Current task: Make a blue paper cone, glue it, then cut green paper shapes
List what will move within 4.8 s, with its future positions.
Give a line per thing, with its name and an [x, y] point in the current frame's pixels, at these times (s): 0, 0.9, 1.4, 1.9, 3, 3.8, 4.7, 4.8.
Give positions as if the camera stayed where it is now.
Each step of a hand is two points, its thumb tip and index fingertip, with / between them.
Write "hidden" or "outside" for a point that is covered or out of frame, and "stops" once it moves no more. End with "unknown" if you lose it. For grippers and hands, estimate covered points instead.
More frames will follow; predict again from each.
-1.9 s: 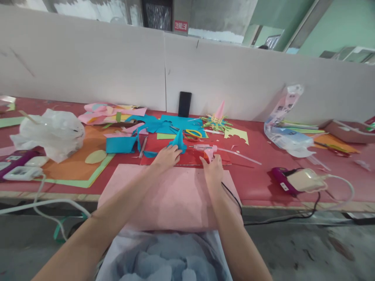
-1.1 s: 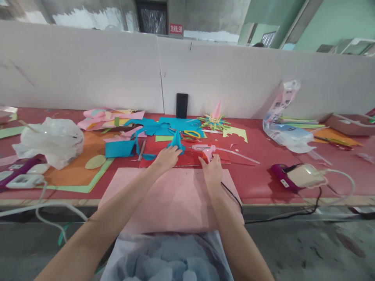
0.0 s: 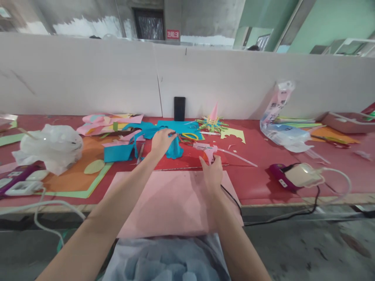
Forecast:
pink hot glue gun: [208, 150] [207, 150] [207, 150] [206, 151] [207, 151] [207, 151] [196, 154] [196, 154]
left hand: [177, 133]/[176, 132] [173, 139]/[174, 133] [168, 158]/[172, 159] [167, 159]/[175, 157] [175, 159]/[175, 157] [175, 155]/[173, 157] stops
right hand: [202, 157]/[212, 155] [203, 157]/[213, 155] [203, 157]/[212, 155] [202, 158]/[212, 156] [202, 158]/[212, 156] [203, 158]/[212, 156] [196, 163]/[201, 157] [196, 162]/[201, 157]

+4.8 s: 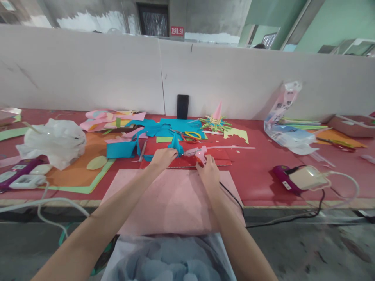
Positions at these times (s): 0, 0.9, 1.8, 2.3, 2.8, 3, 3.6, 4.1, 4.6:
pink hot glue gun: [199, 153] [200, 153] [206, 153] stops
right hand: [199, 162]/[204, 157] [198, 162]/[205, 158] [203, 162]/[211, 157] stops

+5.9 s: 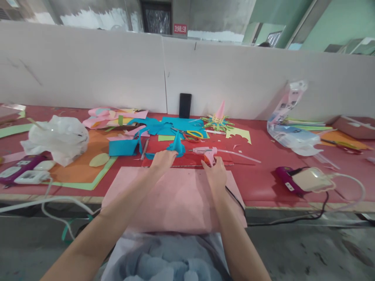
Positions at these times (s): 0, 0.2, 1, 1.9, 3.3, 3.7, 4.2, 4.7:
left hand: [176, 155]/[178, 154] [175, 156]/[177, 155] [169, 153]/[173, 153] [176, 155]/[182, 153] [173, 156]/[171, 151] [173, 155]/[167, 149] [175, 154]/[167, 147] [175, 155]/[172, 150]

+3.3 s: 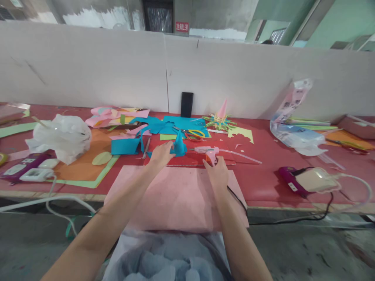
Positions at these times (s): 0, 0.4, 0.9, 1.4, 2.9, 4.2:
left hand: [174, 155]/[173, 150] [175, 154]/[168, 148] [176, 153]/[169, 146] [176, 154]/[174, 149] [176, 156]/[177, 155] [183, 157]/[183, 152]

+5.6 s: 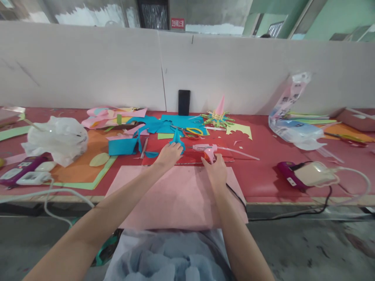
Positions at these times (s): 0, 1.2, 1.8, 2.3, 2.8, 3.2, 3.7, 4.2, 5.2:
pink hot glue gun: [208, 150] [208, 150] [208, 150] [209, 150] [209, 150] [209, 150] [209, 150] [209, 149] [197, 151]
left hand: [182, 155]/[181, 151] [179, 143]/[175, 144] [173, 127]/[171, 128] [173, 132]/[172, 131] [171, 158]/[170, 154] [170, 155]/[169, 157] [178, 157]/[174, 157] [176, 154]/[174, 157] [174, 154]/[175, 154]
right hand: [204, 158]/[213, 155] [204, 157]/[213, 155] [204, 158]/[213, 156] [205, 157]/[213, 156] [204, 158]/[213, 155] [204, 158]/[213, 155] [204, 158]/[213, 155] [205, 157]/[213, 155] [197, 160]/[201, 154]

